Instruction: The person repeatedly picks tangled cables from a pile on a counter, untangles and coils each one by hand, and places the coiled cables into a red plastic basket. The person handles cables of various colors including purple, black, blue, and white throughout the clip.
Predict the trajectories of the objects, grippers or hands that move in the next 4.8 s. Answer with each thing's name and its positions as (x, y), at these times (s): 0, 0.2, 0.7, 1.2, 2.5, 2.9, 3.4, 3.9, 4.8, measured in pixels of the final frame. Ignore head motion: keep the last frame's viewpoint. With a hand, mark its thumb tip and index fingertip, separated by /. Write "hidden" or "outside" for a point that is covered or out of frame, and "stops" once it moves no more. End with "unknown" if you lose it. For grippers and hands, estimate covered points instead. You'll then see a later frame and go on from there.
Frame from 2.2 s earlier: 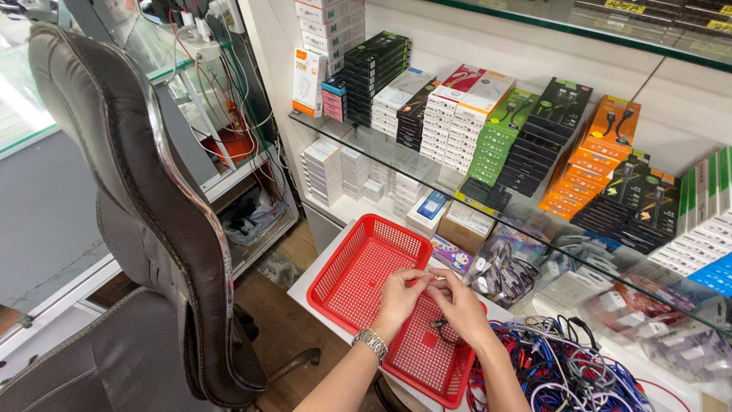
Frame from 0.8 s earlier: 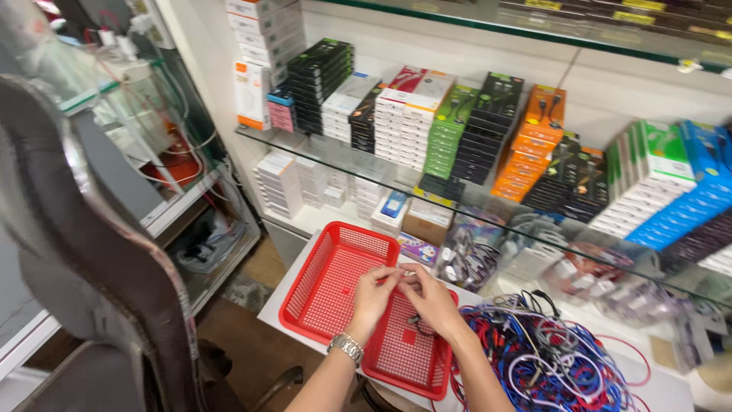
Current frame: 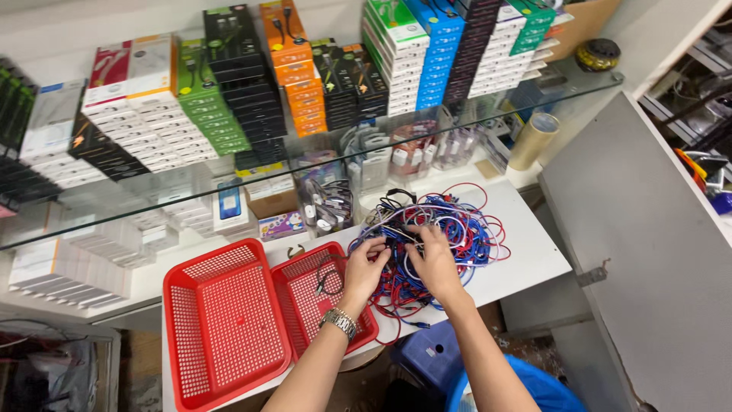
light purple cable: (440, 227) (440, 227) (440, 227) (440, 227) (424, 220) (438, 211) (456, 204) (440, 220) (442, 214)
grey coiled cable: hidden hidden (409, 189) (380, 238) hidden hidden hidden hidden hidden
left hand: (389, 249)/(385, 238) (409, 243)/(403, 225) (384, 201)/(407, 210) (372, 222)/(378, 224) (399, 240)/(405, 239) (414, 221)/(417, 214) (388, 229)/(391, 224) (438, 221)/(436, 209) (444, 212)/(442, 204)
right hand: (406, 245)/(410, 225) (425, 242)/(427, 221) (425, 214)/(424, 210) (465, 237)/(488, 219) (435, 193)/(431, 200) (446, 190)/(439, 196) (514, 169)/(502, 172) (448, 193)/(439, 198) (456, 200)/(450, 205)

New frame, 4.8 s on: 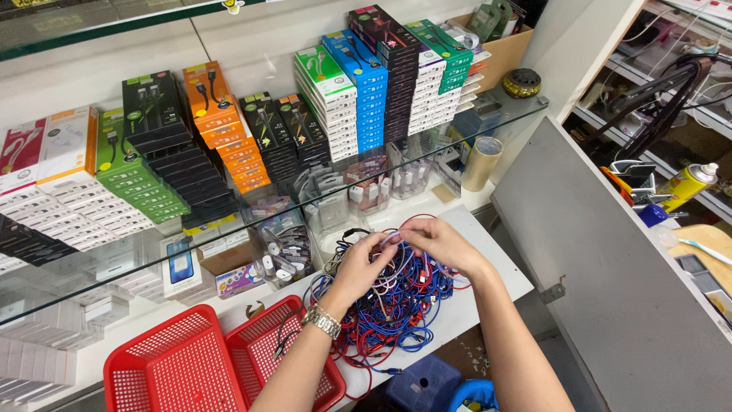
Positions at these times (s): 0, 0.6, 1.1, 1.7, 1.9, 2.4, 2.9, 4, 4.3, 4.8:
light purple cable: (393, 254) (369, 269) (351, 235) (382, 259) (376, 255) (398, 266) (337, 222) (424, 242) (351, 250) (323, 252)
left hand: (395, 252)/(393, 243) (312, 237)/(325, 244) (297, 242)/(317, 248) (365, 268)/(378, 278) (358, 239)/(377, 242) (389, 269)/(393, 285) (253, 211)/(263, 194) (339, 231)/(350, 243) (329, 234)/(353, 239) (347, 253)/(332, 267)
right hand: (404, 239)/(400, 244) (394, 219)/(400, 220) (398, 227)/(410, 233) (403, 243)/(402, 245) (393, 251)/(390, 254) (408, 261)/(408, 261) (419, 256)/(417, 261) (412, 223)/(404, 229) (432, 238)/(437, 247) (404, 288)/(401, 289)

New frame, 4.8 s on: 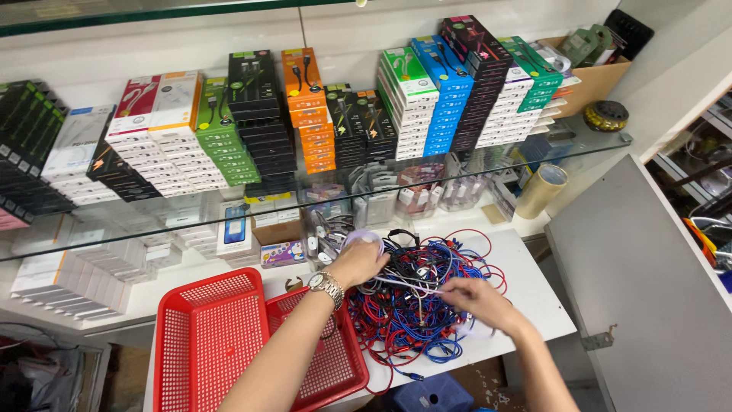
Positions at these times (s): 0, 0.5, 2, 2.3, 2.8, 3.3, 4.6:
light purple cable: (368, 246) (377, 247) (374, 269) (362, 254) (385, 265) (367, 247) (398, 277)
left hand: (393, 252)/(374, 263) (367, 228)/(387, 226) (371, 248)/(381, 255) (350, 232)/(364, 241) (382, 244)/(391, 260) (357, 228)/(369, 234) (398, 258)/(412, 280)
right hand: (443, 298)/(439, 299) (410, 291)/(404, 290) (371, 312)/(375, 307) (419, 304)/(422, 304) (422, 248)/(401, 251) (378, 285)/(371, 302) (439, 262)/(435, 266)

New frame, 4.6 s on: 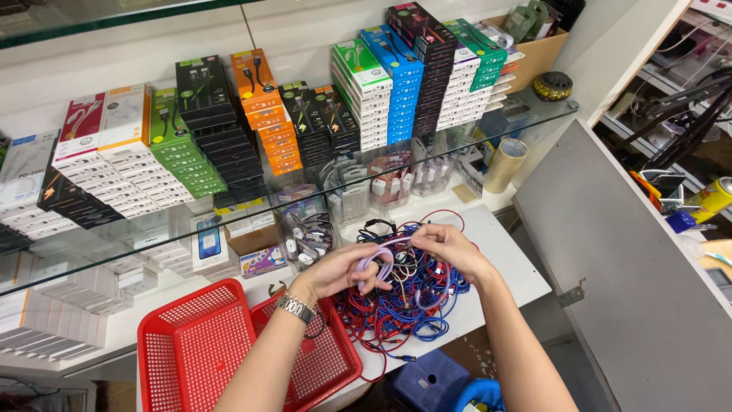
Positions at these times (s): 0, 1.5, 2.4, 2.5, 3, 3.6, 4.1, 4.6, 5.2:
light purple cable: (377, 261) (375, 257) (365, 251) (359, 253) (315, 283) (204, 331) (203, 348) (199, 337) (199, 337)
left hand: (374, 242)/(390, 261) (368, 250)/(369, 250) (353, 252)/(350, 247) (346, 253)/(343, 250) (303, 282)/(300, 281) (192, 350)/(187, 343) (205, 361)/(195, 359) (208, 328)/(202, 323) (325, 266)/(324, 261)
right hand: (415, 241)/(412, 246) (396, 250)/(386, 251) (371, 268)/(379, 245) (367, 273)/(378, 242) (328, 274)/(322, 264) (213, 319)/(208, 313) (208, 337)/(207, 328) (211, 318)/(213, 307) (326, 259)/(327, 252)

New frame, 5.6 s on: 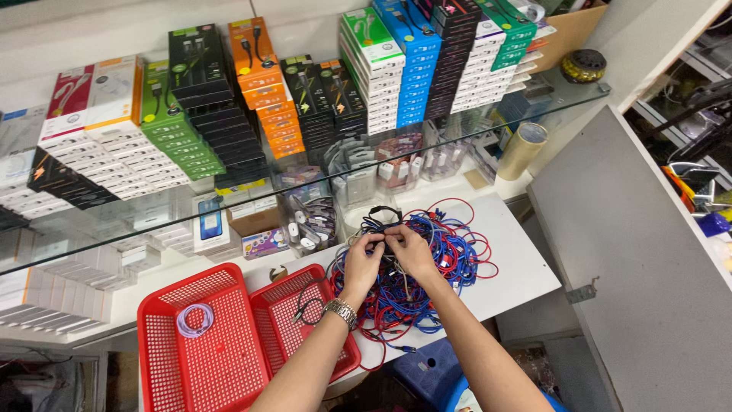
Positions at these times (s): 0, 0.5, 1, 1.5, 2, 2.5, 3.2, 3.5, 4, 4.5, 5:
black cable: (382, 220) (382, 220) (378, 225) (389, 205) (500, 221) (407, 244) (457, 223) (452, 234) (446, 229) (437, 218) (401, 229)
left hand: (382, 245)/(380, 239) (356, 241)/(356, 235) (372, 251)/(370, 239) (378, 241)/(372, 220) (392, 275)/(391, 272) (406, 241)/(405, 227) (408, 251)/(409, 257) (419, 264)/(425, 264) (434, 235)/(458, 243) (336, 200)/(350, 207) (386, 226)/(393, 245)
right hand: (389, 239)/(390, 232) (399, 264)/(401, 250) (383, 252)/(388, 241) (399, 191)/(393, 194) (518, 216)/(531, 214) (404, 268)/(410, 242) (519, 163)/(497, 195) (502, 182)/(482, 207) (533, 175)/(507, 187) (581, 242)/(562, 242) (418, 241)/(413, 246)

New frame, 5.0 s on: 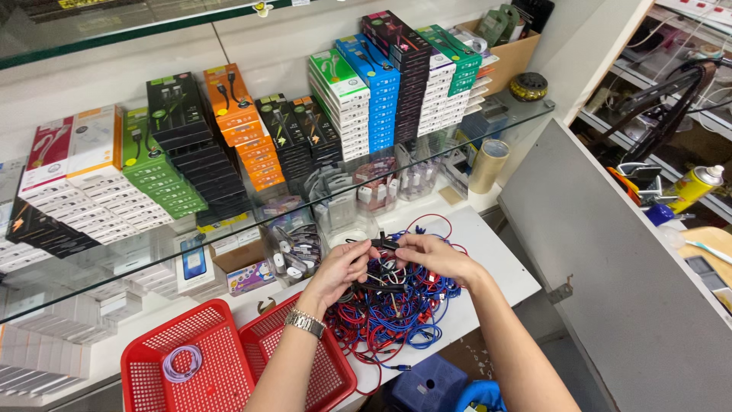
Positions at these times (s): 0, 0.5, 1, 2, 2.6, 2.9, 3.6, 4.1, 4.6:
black cable: (383, 245) (360, 257) (386, 264) (379, 276) (378, 279) (372, 262) (369, 279) (363, 265) (369, 260)
left hand: (366, 242)/(375, 259) (340, 232)/(355, 238) (384, 263)/(391, 282) (373, 263)/(391, 280) (382, 270)/(387, 292) (359, 244)/(373, 255) (356, 262)/(359, 280) (355, 261)/(353, 267) (362, 259)/(366, 260)
right hand: (398, 253)/(395, 259) (380, 270)/(374, 279) (420, 231)/(418, 235) (426, 236)/(419, 242) (418, 246)/(410, 257) (400, 269)/(393, 273) (378, 263)/(366, 271) (384, 265)/(374, 258) (390, 252)/(377, 258)

